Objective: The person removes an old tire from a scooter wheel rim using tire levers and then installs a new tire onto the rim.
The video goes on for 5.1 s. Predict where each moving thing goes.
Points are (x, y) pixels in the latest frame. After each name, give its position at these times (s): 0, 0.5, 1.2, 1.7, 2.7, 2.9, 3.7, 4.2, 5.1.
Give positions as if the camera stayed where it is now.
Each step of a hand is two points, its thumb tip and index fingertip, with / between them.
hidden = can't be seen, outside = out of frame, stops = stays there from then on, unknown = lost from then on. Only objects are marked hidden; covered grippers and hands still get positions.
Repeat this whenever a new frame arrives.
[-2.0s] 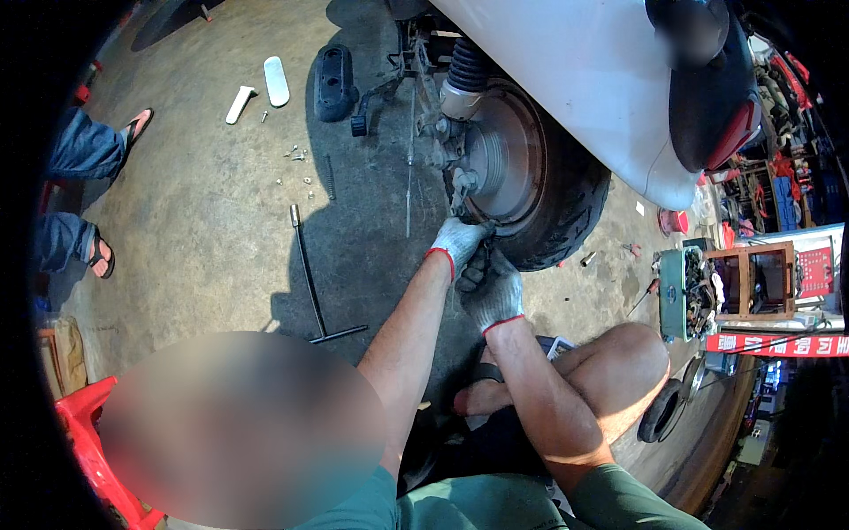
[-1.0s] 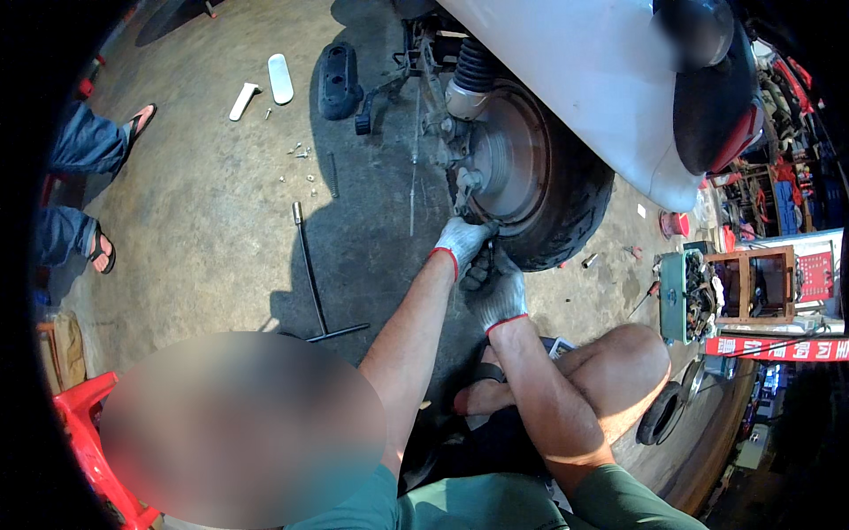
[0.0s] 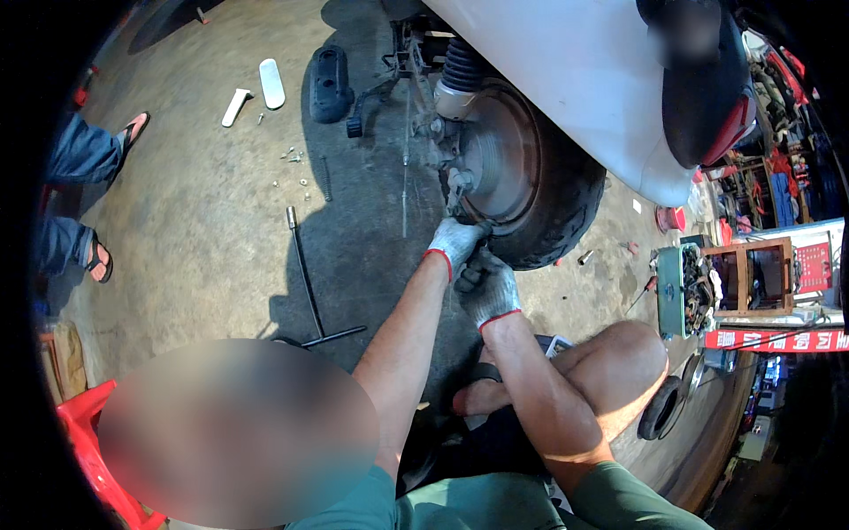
scooter wheel with black tire: (521, 175) (521, 175) (521, 175) (521, 175) (521, 175) (521, 175) (521, 175) (511, 194) (522, 173)
left hand: (491, 223)/(488, 226) (489, 226)/(486, 226) (485, 225)/(483, 226) (490, 229)/(486, 232) (473, 251)/(473, 254) (474, 267)/(473, 270) (483, 290)/(482, 284) (482, 256)/(496, 263) (501, 242)/(520, 231)
right hand: (483, 247)/(482, 253) (486, 244)/(483, 248) (484, 245)/(483, 250) (481, 250)/(483, 257) (473, 269)/(464, 273) (478, 279)/(464, 280) (545, 303)/(543, 304) (578, 237)/(579, 225) (528, 230)/(585, 213)

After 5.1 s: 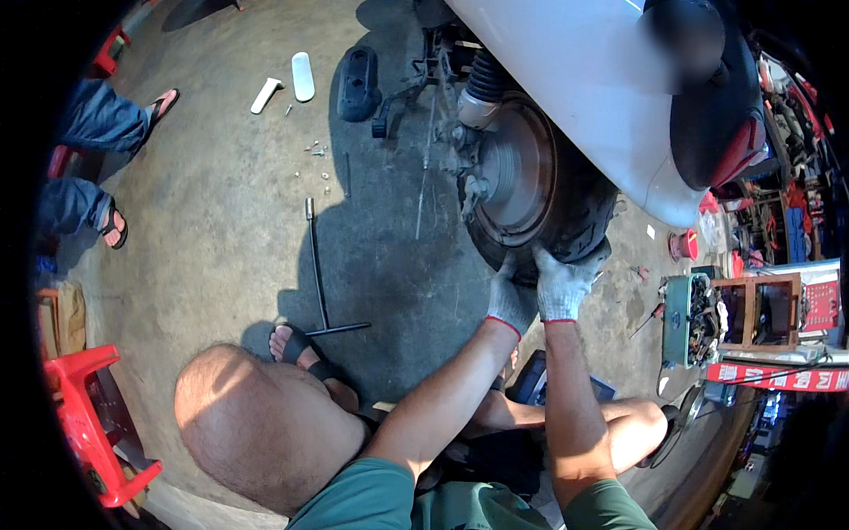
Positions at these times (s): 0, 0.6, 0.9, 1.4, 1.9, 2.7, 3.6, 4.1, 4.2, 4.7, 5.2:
scooter wheel with black tire: (537, 185) (537, 207) stops
long steel tire lever: hidden hidden hidden (559, 393) (552, 387) (591, 414) (633, 421) (691, 371) (672, 364) (487, 328) (490, 329)
dark flat tire lever: hidden hidden hidden (571, 392) hidden hidden hidden (679, 371) (658, 361) (479, 332) (480, 327)
left hand: (511, 252)/(531, 243) (494, 259)/(518, 267) (455, 262)/(468, 268) (425, 256)/(431, 261) (426, 279)/(425, 277) (239, 172)/(240, 164) (476, 248)/(469, 209) (518, 286)/(517, 256) (501, 277)/(497, 246) (438, 257)/(426, 238) (451, 244)/(440, 226)
right hand: (538, 243)/(596, 231) (613, 285)/(628, 258) (675, 360)/(677, 352) (567, 427)/(570, 424) (551, 399)/(558, 389) (566, 395)/(572, 390) (628, 406)/(634, 403) (688, 397)/(694, 393) (667, 378)/(672, 371) (481, 327)/(479, 326) (497, 332)/(496, 332)

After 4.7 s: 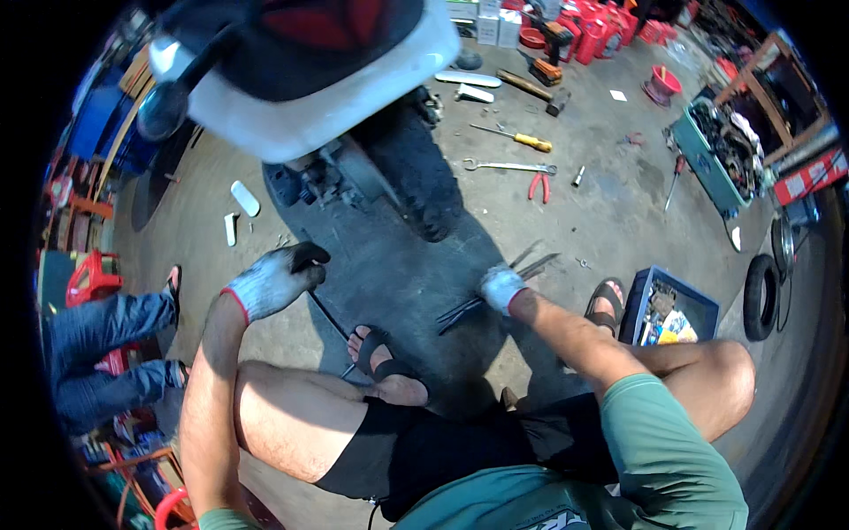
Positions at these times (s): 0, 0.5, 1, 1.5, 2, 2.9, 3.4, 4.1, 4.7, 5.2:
scooter wheel with black tire: (401, 179) (401, 179) (401, 179) (401, 179) (401, 179) (390, 156) (392, 154) (392, 154) (381, 158) (384, 162)
long steel tire lever: (496, 289) (503, 288) (513, 282) (540, 157) (546, 193) (515, 198) (536, 220) (527, 218) (526, 215) (522, 212)
left hand: (319, 273)/(323, 263) (328, 258)/(331, 247) (326, 258)/(330, 249) (351, 242)/(352, 237) (321, 256)/(327, 259) (420, 203)/(364, 191) (423, 195)/(364, 186) (410, 190)/(372, 188) (407, 196)/(354, 191) (412, 199)/(352, 193)
right hand: (487, 291)/(488, 291) (509, 287)/(513, 287) (508, 277)/(516, 283) (535, 175)/(536, 183) (585, 217)/(577, 212) (553, 237)/(546, 228) (596, 243)/(579, 225) (590, 227)/(571, 213) (587, 216)/(579, 211) (594, 206)/(574, 199)

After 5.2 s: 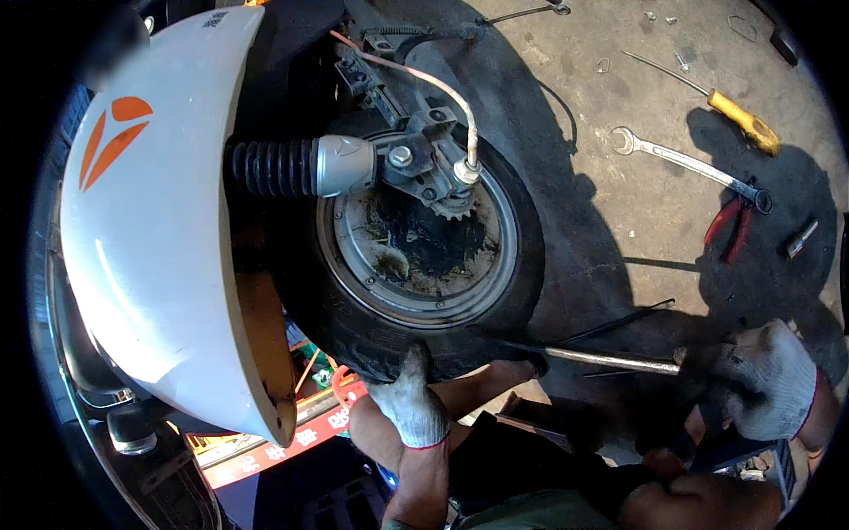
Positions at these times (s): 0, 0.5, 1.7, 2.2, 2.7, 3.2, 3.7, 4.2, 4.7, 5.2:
long steel tire lever: (604, 359) (604, 369) (620, 292) (592, 353) (609, 326) (610, 304) (588, 339) (574, 339) (571, 336) (587, 331)
left hand: (421, 350)/(370, 331) (409, 354)/(370, 338) (382, 368)/(365, 341) (397, 360)/(378, 341) (415, 352)/(400, 320) (407, 357)/(411, 318) (406, 359)/(397, 318) (410, 362)/(397, 322) (400, 361)/(395, 316) (394, 364)/(392, 321)
right hand: (723, 404)/(707, 374) (706, 404)/(686, 375) (744, 293)/(728, 277) (672, 409)/(668, 395) (710, 371)/(698, 350) (722, 338)/(702, 307) (654, 408)/(654, 390) (638, 403)/(639, 385) (631, 404)/(630, 381) (663, 389)/(657, 366)

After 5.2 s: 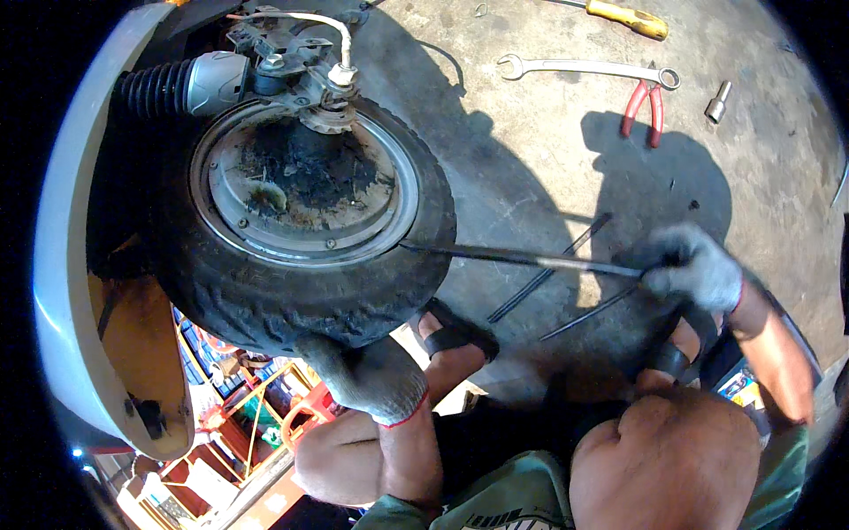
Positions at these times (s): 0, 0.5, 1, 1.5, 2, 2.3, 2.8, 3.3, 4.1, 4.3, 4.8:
long steel tire lever: (528, 260) (526, 257) (541, 216) (541, 183) (499, 286) (485, 289) (498, 279) (529, 259) (480, 282) (481, 282) (555, 239)
left hand: (295, 347)/(289, 301) (298, 346)/(289, 305) (298, 342)/(289, 290) (301, 360)/(290, 296) (295, 349)/(282, 302) (297, 344)/(286, 299) (360, 323)/(323, 298) (295, 339)/(284, 304) (352, 297)/(279, 304) (334, 305)/(273, 296) (339, 318)/(302, 302)
right hand: (645, 292)/(626, 272) (643, 292)/(621, 270) (681, 220)/(655, 199) (682, 160)/(654, 147) (591, 326)/(581, 330) (553, 338)/(543, 338) (584, 318)/(583, 324) (623, 305)/(618, 301) (555, 324)/(552, 330) (560, 316)/(553, 318) (647, 278)/(644, 276)

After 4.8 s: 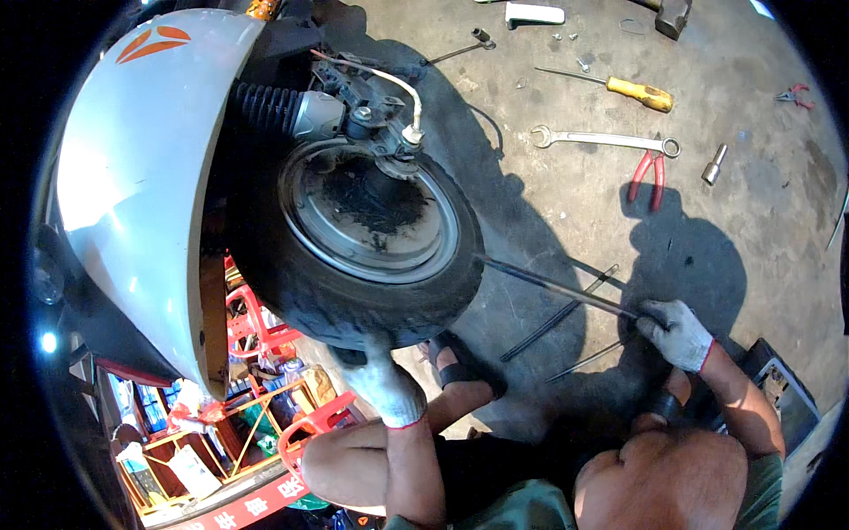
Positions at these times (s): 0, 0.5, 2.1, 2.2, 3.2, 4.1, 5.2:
scooter wheel with black tire: (361, 232) (358, 238) (354, 234) (353, 239) (359, 236) (357, 236) (373, 245)
long steel tire lever: (562, 290) (534, 290) (488, 330) (482, 320) (533, 301) (518, 296) (500, 373)
left hand: (380, 327)/(348, 312) (420, 312)/(361, 319) (364, 314)/(302, 302) (360, 309)/(301, 292) (372, 303)/(304, 302) (358, 294)/(284, 290) (436, 423)/(426, 409)
right hand: (639, 325)/(637, 325) (628, 303)/(621, 301) (549, 370)/(544, 366) (541, 372)/(534, 368) (621, 325)/(623, 326) (596, 321)/(590, 305) (537, 367)/(544, 349)

